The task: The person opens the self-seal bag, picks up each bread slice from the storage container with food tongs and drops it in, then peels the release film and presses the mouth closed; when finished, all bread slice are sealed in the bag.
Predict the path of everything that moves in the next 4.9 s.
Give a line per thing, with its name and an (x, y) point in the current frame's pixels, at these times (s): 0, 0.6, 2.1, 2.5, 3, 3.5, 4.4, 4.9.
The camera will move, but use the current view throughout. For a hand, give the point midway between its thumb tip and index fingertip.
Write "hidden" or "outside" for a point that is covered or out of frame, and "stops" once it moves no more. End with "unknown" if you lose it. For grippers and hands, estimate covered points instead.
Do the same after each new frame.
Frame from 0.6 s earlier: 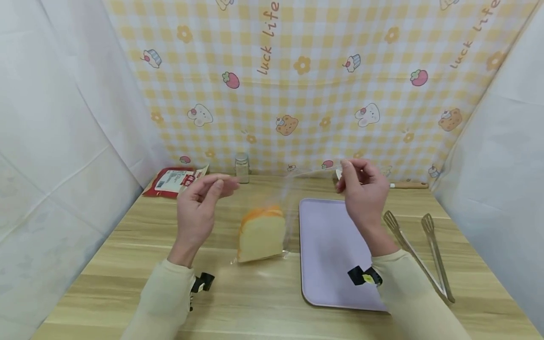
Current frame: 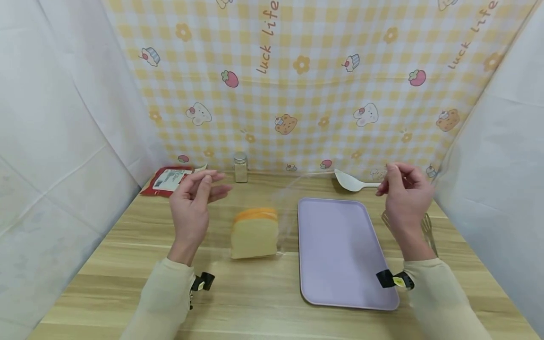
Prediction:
thin transparent release film strip: (342, 173) (367, 181) hidden hidden hidden hidden hidden hidden
left hand: (210, 174) (208, 175) (205, 177) (204, 178) (204, 178) (203, 178) (199, 178) (201, 186)
right hand: (387, 165) (411, 174) (425, 240) (393, 240) (384, 231) (322, 207) (288, 190) (289, 189)

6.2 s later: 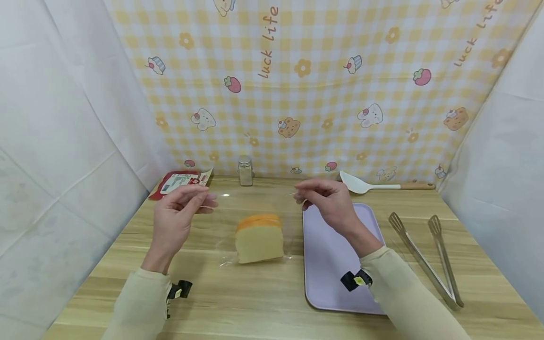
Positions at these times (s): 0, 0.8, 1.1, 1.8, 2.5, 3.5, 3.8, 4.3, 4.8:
left hand: (202, 193) (204, 194) (205, 194) (205, 199) (209, 201) (216, 192) stops
right hand: (296, 190) (299, 190) (299, 191) (298, 184) (298, 184) (263, 182) (227, 200) (225, 205) (247, 204)

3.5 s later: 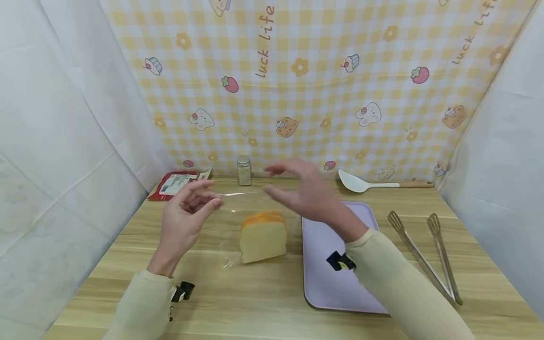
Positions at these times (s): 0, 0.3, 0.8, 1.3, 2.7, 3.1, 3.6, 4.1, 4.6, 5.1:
left hand: (214, 193) (217, 194) (216, 193) (213, 194) (205, 196) (201, 193) (198, 196) (208, 224) (208, 226) (204, 220)
right hand: (261, 182) (224, 201) (222, 206) (244, 204) (288, 197) (288, 197) (280, 218) (283, 217) stops

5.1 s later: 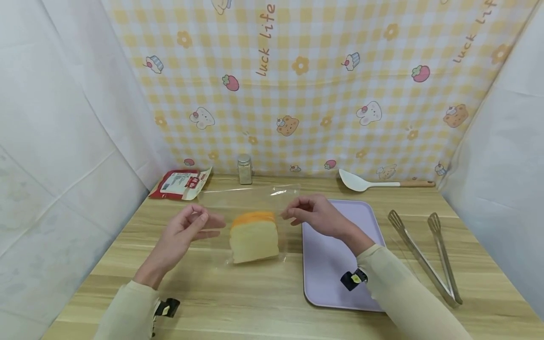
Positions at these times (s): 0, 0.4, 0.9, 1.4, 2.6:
left hand: (204, 218) (206, 210) (213, 208) (218, 210) (224, 218)

